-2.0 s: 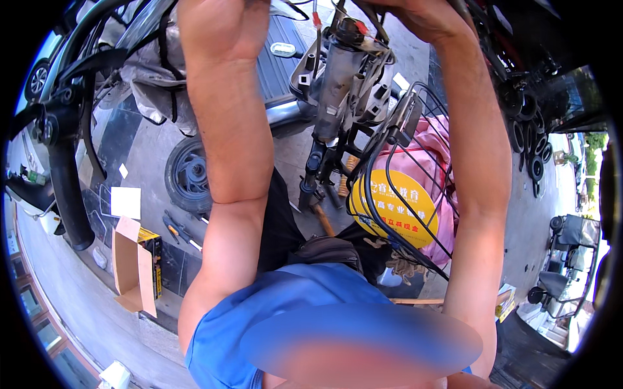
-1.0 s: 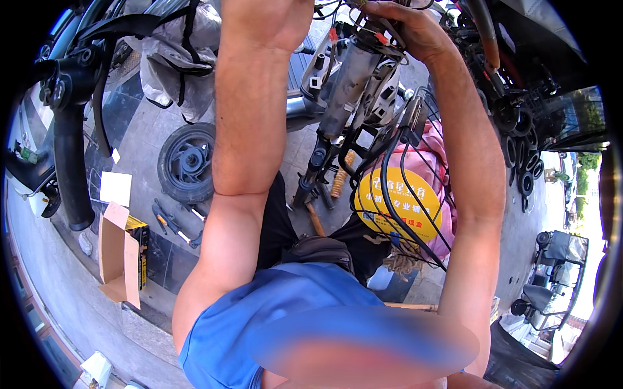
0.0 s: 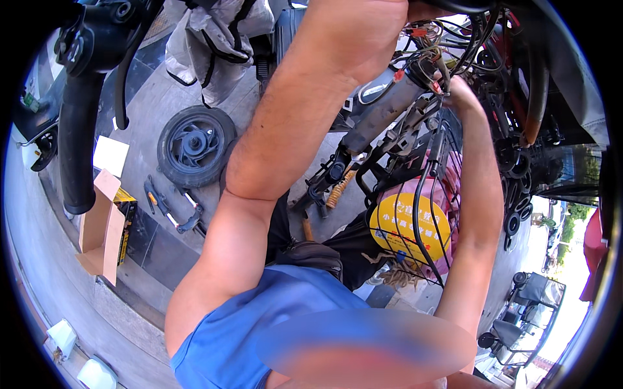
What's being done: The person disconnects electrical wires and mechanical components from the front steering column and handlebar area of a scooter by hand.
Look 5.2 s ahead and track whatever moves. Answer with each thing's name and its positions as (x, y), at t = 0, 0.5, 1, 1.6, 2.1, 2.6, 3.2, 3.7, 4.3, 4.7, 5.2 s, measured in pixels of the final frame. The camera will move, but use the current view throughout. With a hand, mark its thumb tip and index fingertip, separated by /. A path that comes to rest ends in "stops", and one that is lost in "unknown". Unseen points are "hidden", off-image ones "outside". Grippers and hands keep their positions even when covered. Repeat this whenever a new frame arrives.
black handlebar with rusty stem: (97, 39) (97, 39) (101, 32) (104, 30) (125, 19) outside outside outside outside outside hidden
silver quilted windshield cover: (214, 44) (214, 44) (218, 45) (222, 45) (230, 46) (222, 46) (218, 24) (187, 23) outside (256, 29) (227, 50)
wire bundle with red and white connectors: (426, 53) (424, 59) (407, 52) (404, 44) (411, 48) (409, 53) (412, 63) (391, 54) stops
right hand: (434, 72)/(433, 74) (423, 55)/(421, 45) (418, 50)/(412, 43) (452, 43)/(419, 43) (460, 46)/(428, 25) (458, 37)/(424, 33) (473, 58)/(449, 57) (513, 69)/(501, 56) (433, 7)/(434, 2) outside outside

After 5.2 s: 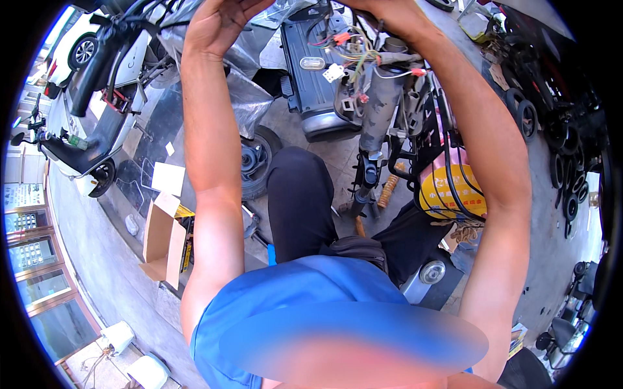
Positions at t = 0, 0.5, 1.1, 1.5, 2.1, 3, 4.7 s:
black handlebar with rusty stem: (131, 24) outside outside (457, 5) (471, 25) outside (417, 3)
silver quilted windshield cover: (238, 83) (228, 53) (188, 46) (194, 47) (221, 34) (277, 11) (504, 77)
wire bundle with red and white connectors: (358, 53) (358, 53) (358, 53) (371, 41) (371, 29) (372, 33) (387, 20)
left hand: outside (266, 78)/(264, 77) (272, 15)/(281, 14) (370, 10)/(383, 19) (382, 12)/(386, 9) (379, 20)/(394, 23) (414, 32)/outside

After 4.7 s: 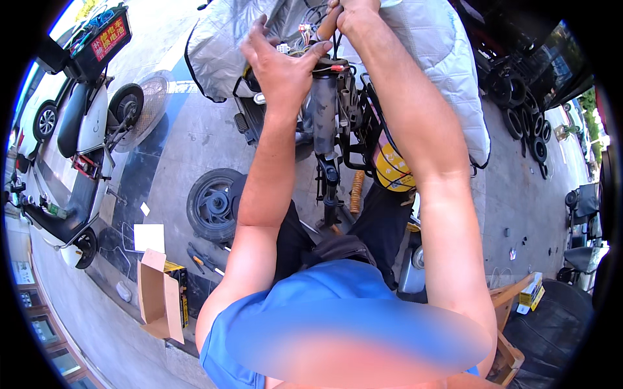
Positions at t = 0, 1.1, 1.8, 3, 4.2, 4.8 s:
black handlebar with rusty stem: (331, 19) (332, 26) (317, 31) hidden (321, 47) (307, 34)
silver quilted windshield cover: (419, 53) (430, 61) (443, 78) (442, 45) (428, 59) (447, 77)
wire bundle with red and white connectors: (304, 41) (307, 42) (301, 41) (309, 79) (290, 67) (257, 69)
left hand: (329, 44)/(281, 24) (323, 50)/(299, 32) (301, 43)/(283, 32) (309, 38)/(313, 32) (326, 76)/(333, 68) (307, 74)/(313, 77)
right hand: outside outside outside outside outside outside/(307, 1)

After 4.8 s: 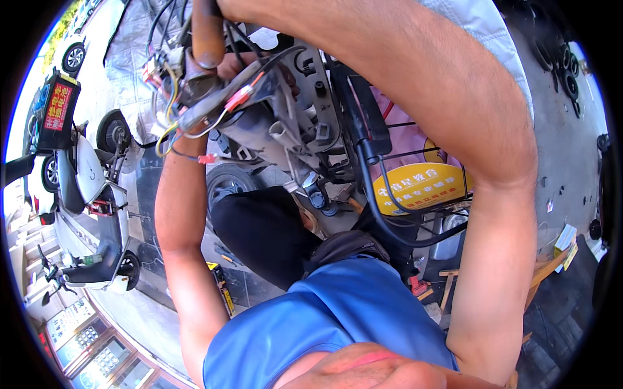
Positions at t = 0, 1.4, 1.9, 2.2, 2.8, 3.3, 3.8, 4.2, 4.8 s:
black handlebar with rusty stem: (206, 24) outside (367, 24) (332, 1) (221, 11) (225, 5) (223, 15) (211, 36) (216, 26)
silver quilted windshield cover: (477, 29) (154, 104) (150, 107) (148, 98) outside outside outside hidden outside
wire bundle with red and white connectors: (180, 92) (215, 87) (193, 88) (196, 86) (193, 88) (140, 130) (116, 150) (124, 140) (126, 137)
left hand: (248, 64)/(263, 59) (279, 91)/(284, 52) (269, 72)/(269, 48) (266, 70)/(259, 54) (203, 75)/(212, 48) (213, 82)/(178, 55) (184, 85)/(145, 73) (190, 84)/(154, 61) (189, 85)/(162, 55)

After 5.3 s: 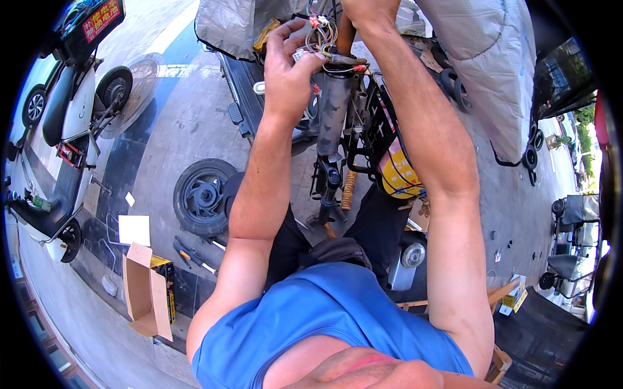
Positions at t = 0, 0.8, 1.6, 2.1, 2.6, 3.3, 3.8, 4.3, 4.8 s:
black handlebar with rusty stem: (346, 31) (353, 28) outside outside outside outside outside outside outside
silver quilted windshield cover: (487, 58) (477, 47) (462, 28) outside outside (444, 2) outside outside outside
wire bundle with red and white connectors: (321, 39) (325, 43) (320, 48) (320, 48) (320, 48) (320, 48) (303, 51) (297, 47) (394, 21)
left hand: (318, 55)/(300, 24) (311, 14)/(318, 16) outside outside outside outside unknown
right hand: outside outside outside outside (318, 19)/(334, 28) (312, 51)/(318, 59) (317, 75)/(321, 63) (298, 70)/(311, 61) (502, 145)/(488, 131)

